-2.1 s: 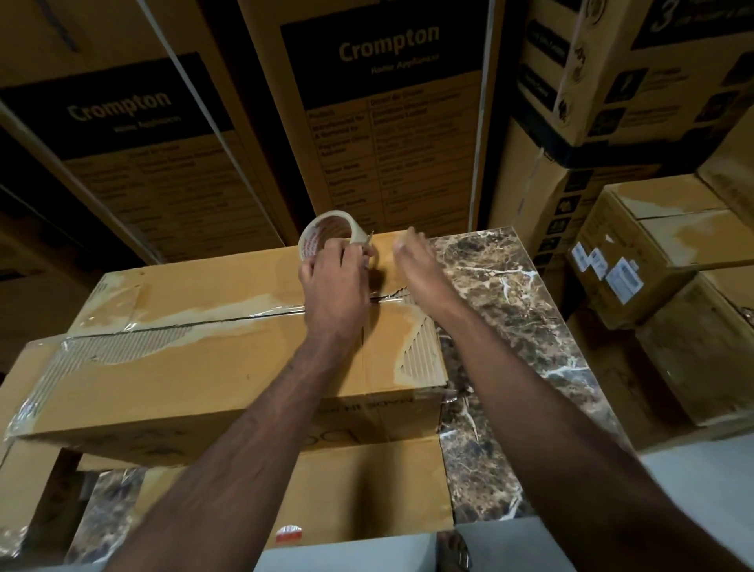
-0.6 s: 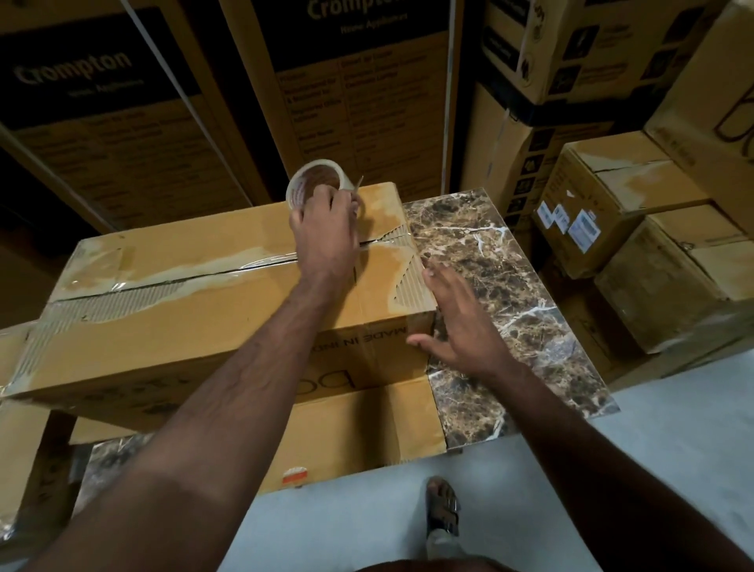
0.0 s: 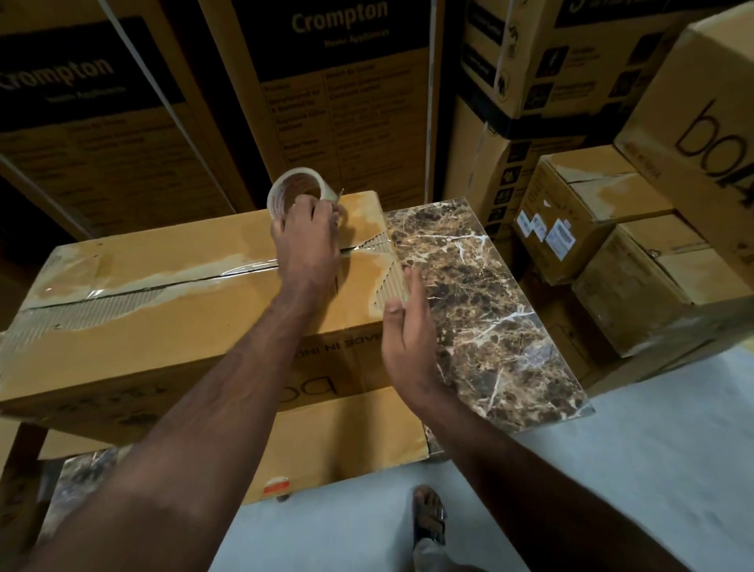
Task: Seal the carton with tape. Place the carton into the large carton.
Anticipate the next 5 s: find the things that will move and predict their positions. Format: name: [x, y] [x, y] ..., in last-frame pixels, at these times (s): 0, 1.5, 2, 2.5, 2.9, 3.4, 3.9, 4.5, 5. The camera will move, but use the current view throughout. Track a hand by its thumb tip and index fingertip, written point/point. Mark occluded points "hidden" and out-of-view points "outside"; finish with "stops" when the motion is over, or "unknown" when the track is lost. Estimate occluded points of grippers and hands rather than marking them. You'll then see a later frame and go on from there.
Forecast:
long brown boAt carton: [206, 324] [206, 324] [206, 324] [206, 324] [206, 324] [206, 324] [162, 329] [153, 312] [124, 304]
roll of clear tape: [302, 197] [461, 249] [529, 370] [520, 369] [535, 383] stops
blue-handled scissors: [339, 200] [453, 278] [510, 395] [504, 399] [500, 402] [494, 405] stops
left hand: [329, 221]/[330, 207] [434, 244]/[455, 249] [497, 384]/[505, 383] [490, 343]/[504, 361] [416, 250]/[381, 242] [391, 289]/[336, 237] [360, 253]/[320, 207] [316, 224]/[285, 163] [258, 176]/[214, 119]
right hand: [392, 293]/[413, 267] [456, 270]/[480, 229] [510, 396]/[529, 356] [506, 358]/[520, 333] [405, 286]/[405, 302] [376, 302]/[343, 319] [344, 322]/[317, 345] [316, 296]/[301, 324] [271, 314]/[277, 332]

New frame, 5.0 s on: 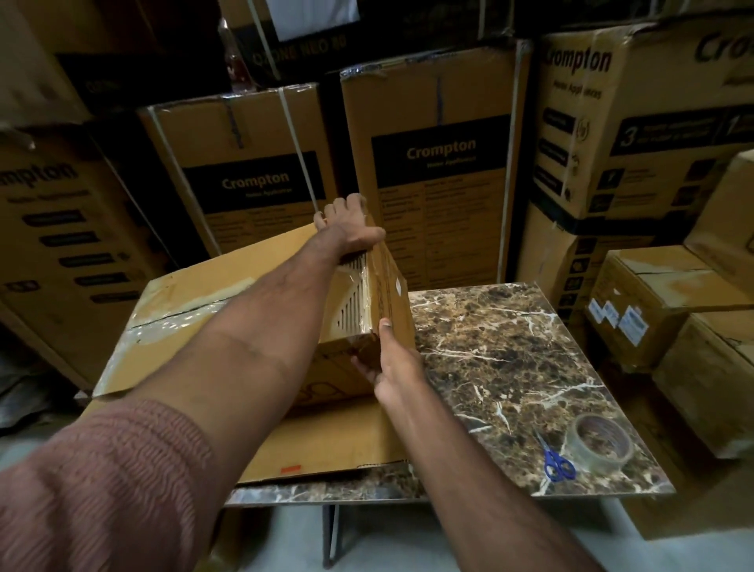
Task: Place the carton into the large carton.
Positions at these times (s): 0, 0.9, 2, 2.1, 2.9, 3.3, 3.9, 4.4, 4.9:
long brown boAt carton: [265, 318] [353, 232] [370, 366] [369, 369] [366, 372] [345, 361] [347, 346] [361, 338] [360, 284]
left hand: [381, 235]/[358, 201] [335, 134]/[301, 88] [324, 396]/[317, 393] [318, 387]/[311, 388] [347, 355]/[332, 326] [265, 345]/[255, 326] [346, 332]/[330, 313] [330, 292]/[311, 282] [330, 245]/[316, 242]
right hand: [379, 322]/[379, 339] [391, 256]/[458, 242] [423, 379]/[454, 369] [427, 378]/[455, 372] [446, 365]/[511, 351] [410, 368]/[442, 323] [369, 343]/[388, 297] [364, 262]/[378, 227] [383, 203]/[399, 198]

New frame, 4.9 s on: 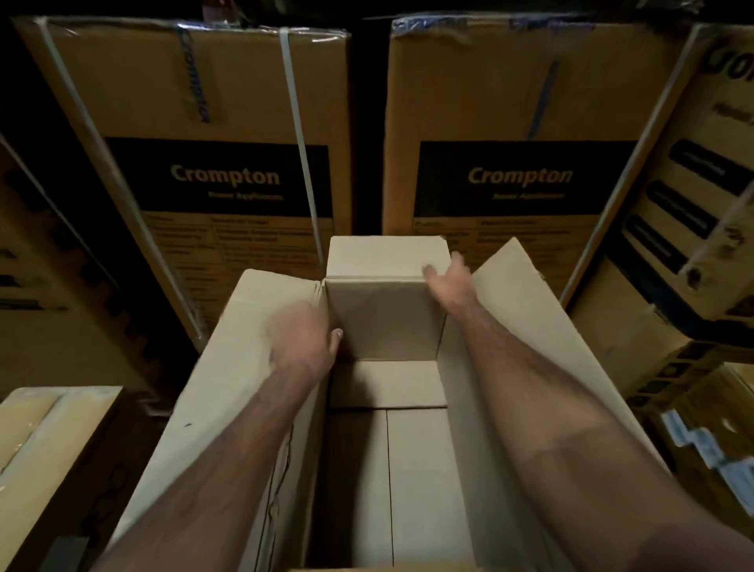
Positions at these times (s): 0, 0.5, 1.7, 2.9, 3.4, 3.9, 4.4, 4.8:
long brown boAt carton: [383, 413] [390, 430] outside outside outside outside outside outside
left hand: [338, 327]/[316, 313] [315, 298]/[306, 287] [175, 526]/[175, 494] outside outside outside outside outside
right hand: [427, 263]/[448, 255] [453, 273]/[443, 274] [535, 491]/[538, 474] outside/[537, 540] outside unknown

